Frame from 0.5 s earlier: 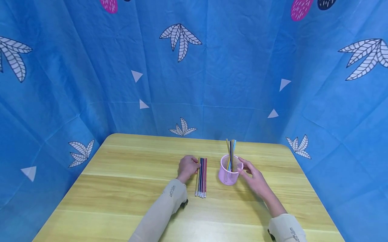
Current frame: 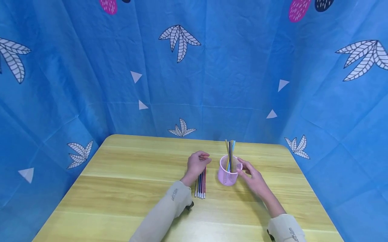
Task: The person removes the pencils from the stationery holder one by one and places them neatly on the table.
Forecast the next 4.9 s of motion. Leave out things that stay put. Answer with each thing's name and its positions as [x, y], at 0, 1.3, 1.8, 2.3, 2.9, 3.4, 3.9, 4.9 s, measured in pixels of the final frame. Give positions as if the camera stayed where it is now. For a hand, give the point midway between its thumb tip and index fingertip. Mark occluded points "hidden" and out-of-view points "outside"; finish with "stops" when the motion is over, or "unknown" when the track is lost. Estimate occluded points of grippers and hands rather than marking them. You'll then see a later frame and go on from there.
yellow pencil: [229, 153] [229, 153] [228, 154] [225, 148] [221, 144] [217, 142] [214, 142] [206, 151]
left hand: [211, 157] [229, 149] [228, 148] [224, 142] [219, 136] [215, 134] [212, 134] [205, 139]

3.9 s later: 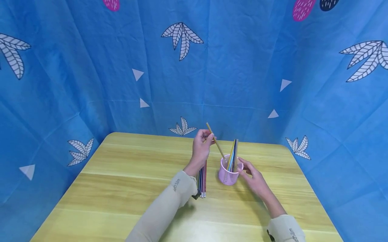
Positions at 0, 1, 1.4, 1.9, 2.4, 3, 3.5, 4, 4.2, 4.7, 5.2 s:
yellow pencil: [216, 141] [208, 150] [199, 156] [188, 163] [188, 170] [188, 171] [189, 172] [192, 174] [194, 174] stops
left hand: [214, 134] [207, 138] [200, 143] [190, 150] [190, 157] [190, 158] [191, 160] [195, 162] [196, 163] stops

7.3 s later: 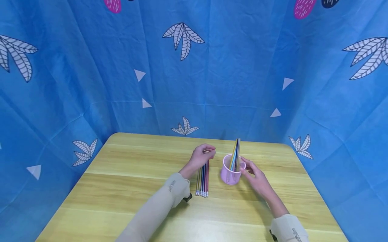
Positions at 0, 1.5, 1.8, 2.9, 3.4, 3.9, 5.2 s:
yellow pencil: [233, 155] [233, 155] [230, 152] [229, 149] [226, 147] [220, 146] [198, 154]
left hand: [216, 150] [234, 150] [232, 147] [230, 142] [227, 141] [220, 139] [199, 145]

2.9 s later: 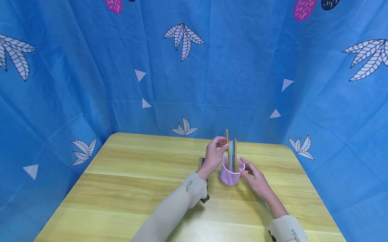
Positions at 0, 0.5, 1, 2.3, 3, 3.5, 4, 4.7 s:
yellow pencil: [229, 149] [225, 147] [220, 147] [197, 154] [190, 161] [190, 168] [192, 169] [194, 173]
left hand: [229, 142] [226, 141] [220, 140] [198, 145] [191, 153] [192, 157] [194, 159] [196, 162]

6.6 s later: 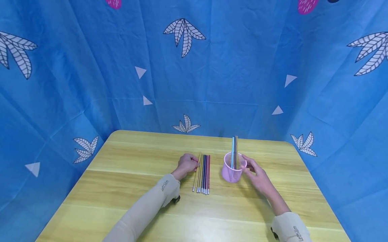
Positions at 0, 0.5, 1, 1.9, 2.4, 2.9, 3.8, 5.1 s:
light blue pencil: [233, 153] [233, 153] [233, 153] [233, 153] [233, 153] [233, 153] [230, 150] [226, 146]
left hand: [200, 163] [200, 163] [200, 163] [220, 149] [231, 147] [234, 148] [230, 142] [225, 138]

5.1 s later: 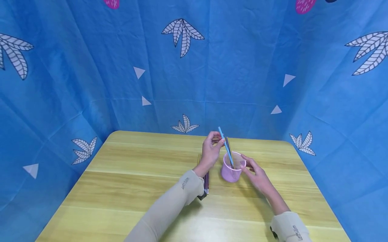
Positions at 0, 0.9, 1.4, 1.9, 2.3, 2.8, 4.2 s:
light blue pencil: [226, 146] [218, 144] [208, 146] [194, 154] [187, 156] [185, 159] [191, 166]
left hand: [225, 138] [215, 135] [205, 137] [192, 142] [188, 145] [186, 147] [194, 154]

